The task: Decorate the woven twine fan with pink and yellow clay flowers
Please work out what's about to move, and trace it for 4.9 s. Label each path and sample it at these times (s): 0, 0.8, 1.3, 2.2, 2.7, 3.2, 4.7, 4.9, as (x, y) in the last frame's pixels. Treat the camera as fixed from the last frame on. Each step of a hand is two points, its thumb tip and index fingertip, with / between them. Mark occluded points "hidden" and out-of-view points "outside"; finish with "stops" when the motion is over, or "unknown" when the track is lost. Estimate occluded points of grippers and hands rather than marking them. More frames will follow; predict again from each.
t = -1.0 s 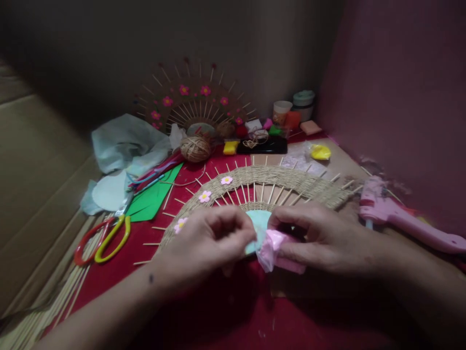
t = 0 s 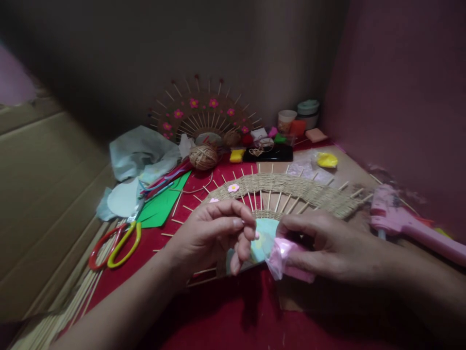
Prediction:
pink clay in plastic wrapper: (289, 260) (290, 258) (290, 256) (291, 254) (299, 272) (300, 283) (297, 292) (297, 292)
tiny pinch of pink clay: (243, 223) (236, 199) (236, 207) (229, 207) hidden hidden hidden hidden
left hand: (245, 223)/(253, 220) (236, 200)/(239, 202) (238, 204)/(243, 209) (237, 208)/(236, 206) (245, 240)/(245, 241) (243, 248)/(243, 247) (248, 218)/(251, 213) (253, 228)/(256, 220)
right hand: (290, 257)/(286, 257) (291, 253)/(287, 256) (291, 254)/(289, 256) (292, 251)/(296, 256) (303, 265)/(305, 269) (314, 286)/(319, 283) (268, 242)/(260, 244) (260, 245)/(255, 244)

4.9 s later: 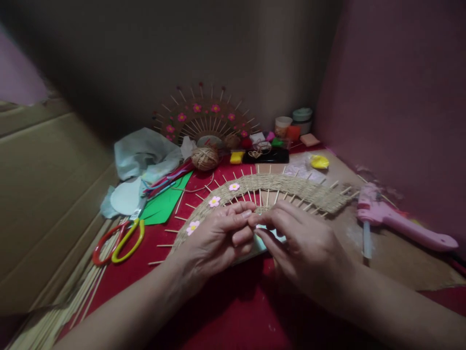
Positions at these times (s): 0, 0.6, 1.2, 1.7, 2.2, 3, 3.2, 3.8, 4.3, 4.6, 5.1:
pink clay in plastic wrapper: (293, 267) (293, 267) (293, 267) (293, 267) (293, 267) (293, 267) (293, 267) (301, 263) (296, 228) (284, 206) (278, 203)
left hand: (255, 217)/(258, 210) (256, 218)/(256, 210) (256, 219)/(256, 209) (256, 217)/(258, 210) (255, 221)/(256, 212) (249, 215)/(251, 201) (251, 222)/(256, 203) (248, 229)/(256, 203) (250, 220)/(254, 200) (244, 215)/(250, 194) (236, 209)/(245, 185)
right hand: (262, 230)/(257, 231) (267, 233)/(261, 241) (269, 231)/(260, 230) (269, 233)/(262, 231) (269, 236)/(264, 240) (277, 289)/(266, 303) (301, 292)/(290, 293) (309, 262)/(291, 252) (295, 222)/(293, 226) (282, 201)/(279, 202) (280, 200)/(274, 200)

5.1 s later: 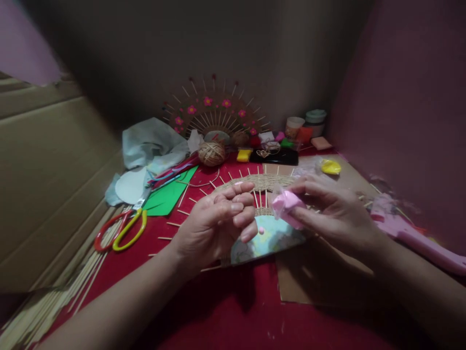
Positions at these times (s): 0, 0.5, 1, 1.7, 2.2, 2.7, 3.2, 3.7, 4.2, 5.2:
pink clay in plastic wrapper: (288, 207) (292, 212) (292, 213) (283, 247) (295, 291) (305, 290) stops
left hand: (245, 209)/(256, 185) (243, 215)/(255, 186) (245, 217)/(258, 191) (248, 219)/(260, 196) (253, 216)/(253, 195) (274, 235)/(264, 217) (273, 244)/(275, 232) (274, 238)/(269, 222) (275, 237)/(270, 218) (275, 239)/(272, 222)
right hand: (291, 204)/(284, 203) (294, 209)/(288, 210) (294, 210)/(287, 208) (291, 242)/(280, 244) (310, 287)/(303, 292) (278, 237)/(278, 243) (283, 252)/(291, 247) (284, 243)/(291, 245) (274, 238)/(288, 249) (279, 244)/(289, 245)

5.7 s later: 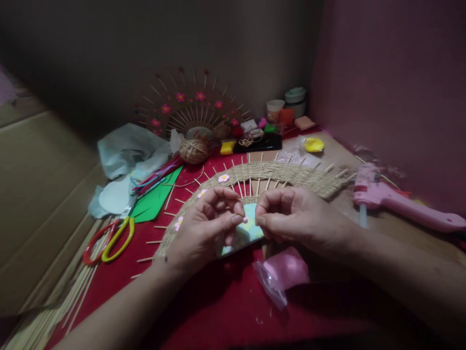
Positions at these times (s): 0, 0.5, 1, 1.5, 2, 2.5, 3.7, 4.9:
pink clay in plastic wrapper: (283, 273) (283, 273) (283, 273) (283, 273) (275, 277) (273, 265) (256, 223) (254, 228)
left hand: (246, 217)/(238, 199) (236, 207)/(239, 198) (236, 207)/(240, 202) (237, 211)/(238, 210) (239, 214)/(240, 212) (234, 235)/(235, 240) (251, 229)/(246, 238) (250, 229)/(255, 223)
right hand: (257, 228)/(263, 226) (272, 234)/(271, 240) (278, 239)/(280, 246) (279, 236)/(283, 244) (286, 271)/(288, 263) (283, 268)/(287, 262) (265, 226)/(257, 225) (261, 234)/(254, 229)

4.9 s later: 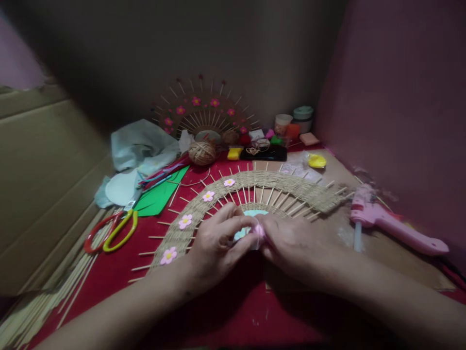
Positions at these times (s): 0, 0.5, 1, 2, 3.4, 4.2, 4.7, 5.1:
pink clay in plastic wrapper: (258, 233) (257, 237) (260, 230) (263, 241) (277, 244) (278, 243) (278, 244) (284, 237)
small pink clay ball: hidden hidden hidden hidden (240, 237) (235, 206) (235, 210) (232, 224)
left hand: (256, 234)/(261, 229) (251, 235)/(245, 240) (245, 216)/(245, 220) (247, 219)/(257, 211) (241, 228)/(241, 233) (233, 207)/(233, 213) (238, 211)/(244, 211) (229, 206)/(226, 208)
right hand: (264, 240)/(257, 234) (261, 243)/(261, 241) (258, 245)/(244, 213) (259, 235)/(255, 213) (254, 225)/(261, 235) (262, 230)/(258, 230) (262, 227)/(259, 231) (268, 218)/(265, 220)

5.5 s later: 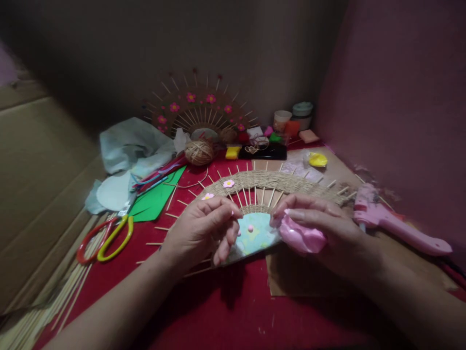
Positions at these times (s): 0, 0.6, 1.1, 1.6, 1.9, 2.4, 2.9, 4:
pink clay in plastic wrapper: (301, 234) (311, 227) (317, 219) (320, 220) (312, 225) (297, 239) (291, 248) (291, 249)
small pink clay ball: (234, 213) (237, 219) (254, 223) (268, 227) (264, 234) hidden hidden hidden
left hand: (235, 209)/(240, 216) (248, 225)/(244, 220) (269, 228)/(274, 222) (269, 232)/(274, 227) (256, 223)/(268, 214) (268, 232)/(278, 233) (276, 232)/(283, 234) (279, 242)/(275, 246)
right hand: (285, 214)/(280, 216) (295, 205)/(289, 207) (303, 196)/(297, 198) (302, 198)/(297, 201) (293, 206)/(289, 206) (281, 222)/(271, 211) (270, 232)/(265, 219) (273, 241)/(262, 216)

